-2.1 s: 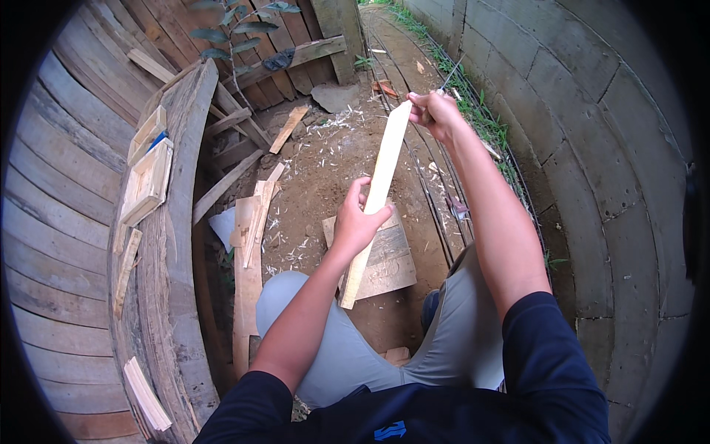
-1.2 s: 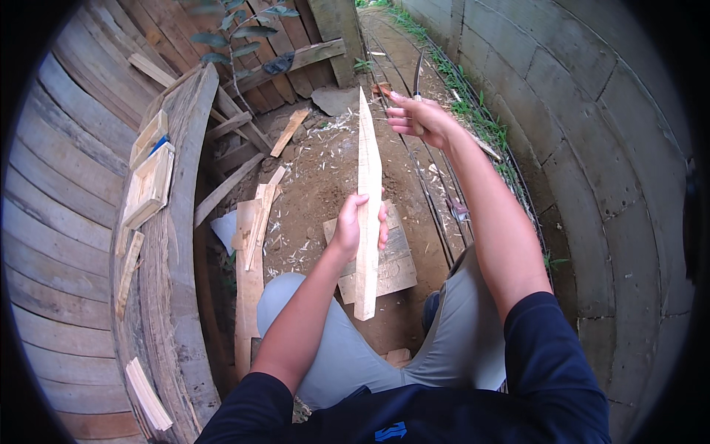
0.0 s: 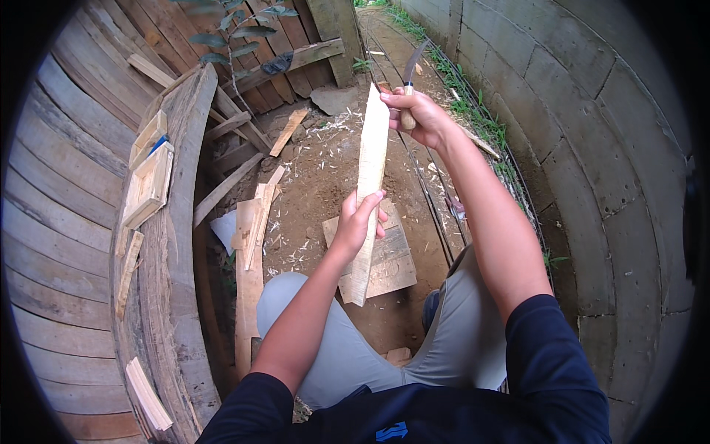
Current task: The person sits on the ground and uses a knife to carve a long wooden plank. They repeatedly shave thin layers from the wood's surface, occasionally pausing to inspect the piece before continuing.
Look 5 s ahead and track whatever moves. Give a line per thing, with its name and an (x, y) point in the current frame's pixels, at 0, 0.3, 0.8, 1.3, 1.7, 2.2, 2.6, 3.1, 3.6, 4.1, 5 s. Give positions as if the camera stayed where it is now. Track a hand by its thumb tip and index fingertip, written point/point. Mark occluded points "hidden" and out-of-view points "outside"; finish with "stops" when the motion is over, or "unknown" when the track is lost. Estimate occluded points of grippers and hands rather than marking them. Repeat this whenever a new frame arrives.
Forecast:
long pointed wooden plank: (369, 193) (369, 194) (373, 197) (375, 200) (375, 199) (372, 202) (365, 212) (369, 209) (369, 214) stops
curved knife with wooden handle: (407, 83) (406, 84) (411, 80) (419, 81) (419, 80) (413, 84) (401, 93) (403, 95) (399, 95) (403, 95) (396, 95)
left hand: (377, 192)/(382, 195) (373, 194)/(384, 198) (369, 195)/(389, 199) (376, 192)/(386, 205) (375, 192)/(384, 205) (373, 189)/(382, 201) (361, 184)/(381, 197) stops
right hand: (381, 96)/(393, 95) (380, 91)/(377, 96) (384, 88)/(376, 89) (386, 87)/(388, 91) (381, 90)/(391, 92) (380, 96)/(386, 96) (372, 105)/(375, 111) (366, 111)/(377, 116) (367, 121)/(385, 114) (379, 106)/(379, 115) (370, 123)/(387, 113)

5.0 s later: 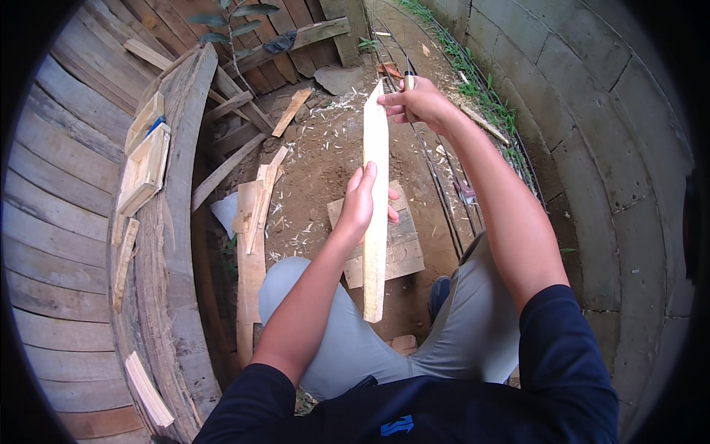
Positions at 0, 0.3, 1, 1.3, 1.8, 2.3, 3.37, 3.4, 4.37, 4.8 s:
long pointed wooden plank: (376, 198) (376, 198) (379, 198) (379, 198) (372, 196) (374, 194) (386, 211) (387, 211) (394, 201) (396, 170)
curved knife with wooden handle: (409, 72) (404, 70) (402, 71) (401, 71) (404, 71) (411, 69) (415, 78) (417, 77) (437, 67) (469, 60)
left hand: (370, 161)/(383, 174) (364, 161)/(386, 174) (388, 169)/(391, 175) (388, 170)/(389, 177) (389, 180)/(377, 175) (393, 183)/(376, 169) (396, 194)/(381, 178) (397, 195)/(383, 179) (389, 166)/(403, 171) (402, 196)/(387, 188)
right hand: (381, 100)/(398, 91) (377, 100)/(393, 89) (372, 96)/(388, 91) (371, 97)/(389, 91) (381, 100)/(395, 92) (390, 95)/(400, 85) (391, 102)/(397, 103) (394, 102)/(397, 102) (417, 83)/(411, 80) (443, 68)/(440, 67)

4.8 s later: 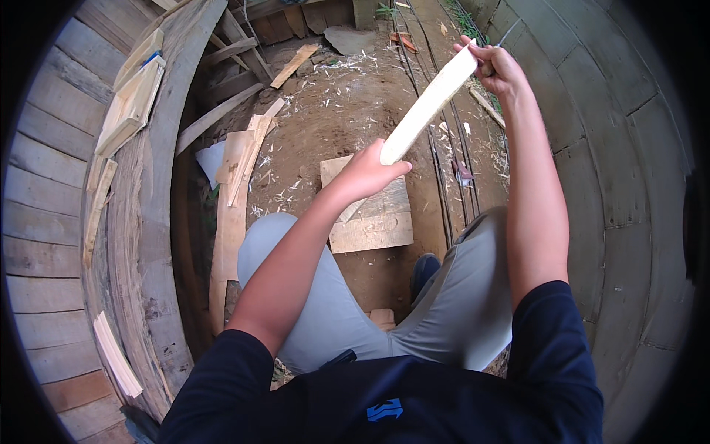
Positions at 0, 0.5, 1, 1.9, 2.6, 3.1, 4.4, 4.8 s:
long pointed wooden plank: (404, 135) (419, 80) (351, 67) (270, 84) (332, 74) (343, 81) (310, 77) (306, 80)
curved knife with wooden handle: (499, 44) (538, 75) (477, 71) (404, 154) (374, 213) (371, 215) (392, 183) (432, 142)
left hand: (408, 163)/(390, 153) (340, 92)/(335, 101) (263, 85)/(273, 77) (288, 70)/(268, 64) (341, 73)/(330, 66) (354, 82)/(341, 70) (311, 64)/(301, 60) (293, 62)/(282, 63)
right hand: (471, 46)/(467, 44) (514, 56)/(509, 51) (470, 50)/(461, 42) (419, 162)/(425, 159) (389, 212)/(387, 202) (385, 210)/(386, 206) (405, 178)/(406, 176) (449, 150)/(455, 152)

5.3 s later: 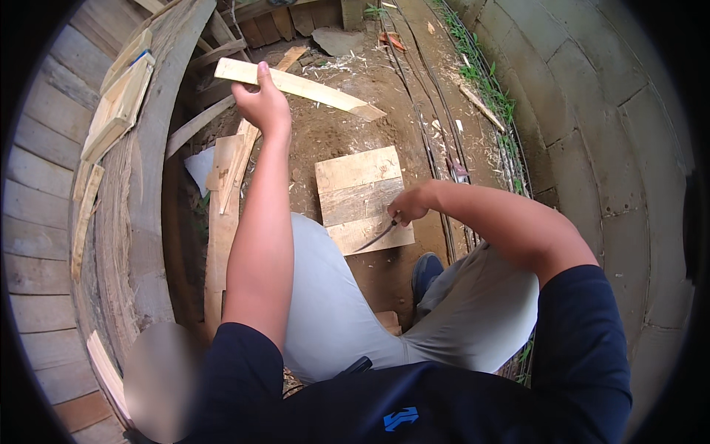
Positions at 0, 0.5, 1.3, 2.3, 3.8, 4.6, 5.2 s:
long pointed wooden plank: (304, 88) (314, 94) (328, 128) (350, 135) (342, 237) (409, 291) (403, 307)
curved knife with wooden handle: (390, 225) (426, 133) (391, 166) (382, 163) (372, 156) (414, 214) (427, 228)
left hand: (262, 64)/(254, 73) (245, 71)/(244, 81) (306, 71)/(303, 73) (331, 59)/(335, 59) (353, 263)/(330, 236) (418, 277)/(407, 277) (409, 283)/(402, 275)
right hand: (405, 227)/(399, 217) (446, 143)/(442, 142) (405, 158)/(418, 150) (394, 154)/(401, 140) (364, 174)/(381, 180) (394, 249)/(408, 242) (438, 234)/(455, 239)

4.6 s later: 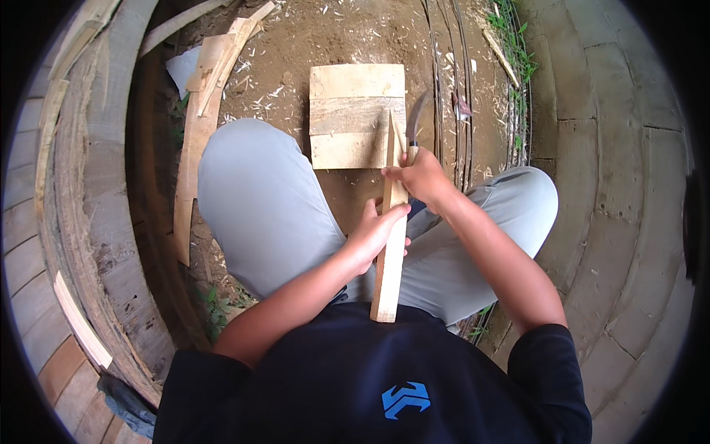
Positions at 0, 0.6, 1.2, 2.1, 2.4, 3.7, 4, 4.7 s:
long pointed wooden plank: (393, 220) (385, 235) (389, 233) (391, 242) stops
curved knife with wooden handle: (413, 139) (426, 157) (413, 170) (408, 176) (406, 176) (408, 175) (405, 177) (408, 169)
left hand: (407, 207)/(392, 203) (395, 211)/(388, 200) (403, 178)/(395, 191) (405, 208)/(389, 203) stops
right hand: (385, 172)/(400, 167) (437, 166)/(452, 177) (424, 178)/(440, 193) (420, 189)/(440, 201) (413, 186)/(431, 205) (414, 188)/(433, 200) (411, 187)/(429, 204) (418, 174)/(438, 183)

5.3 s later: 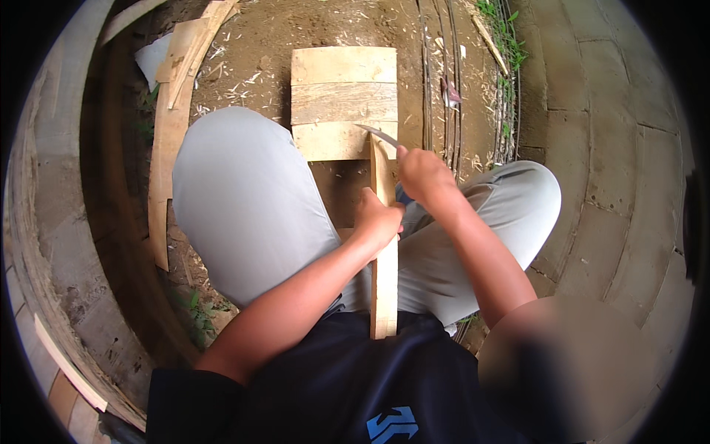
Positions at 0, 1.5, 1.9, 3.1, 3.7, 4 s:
long pointed wooden plank: (384, 233) (370, 230) (355, 197) (385, 236) (383, 242) (382, 245)
curved knife with wooden handle: (393, 142) (396, 156) (387, 113) (414, 165) (398, 175) (400, 176)
left hand: (402, 206)/(385, 200) (386, 198)/(369, 193) (381, 164)/(368, 166) (410, 202)/(387, 197) (397, 207)/(381, 200) (395, 211)/(379, 204)
right hand: (400, 153)/(413, 170) (410, 162)/(429, 183) (413, 131)/(410, 129) (423, 175)/(436, 185) (415, 186)/(431, 199) (410, 189)/(427, 200)

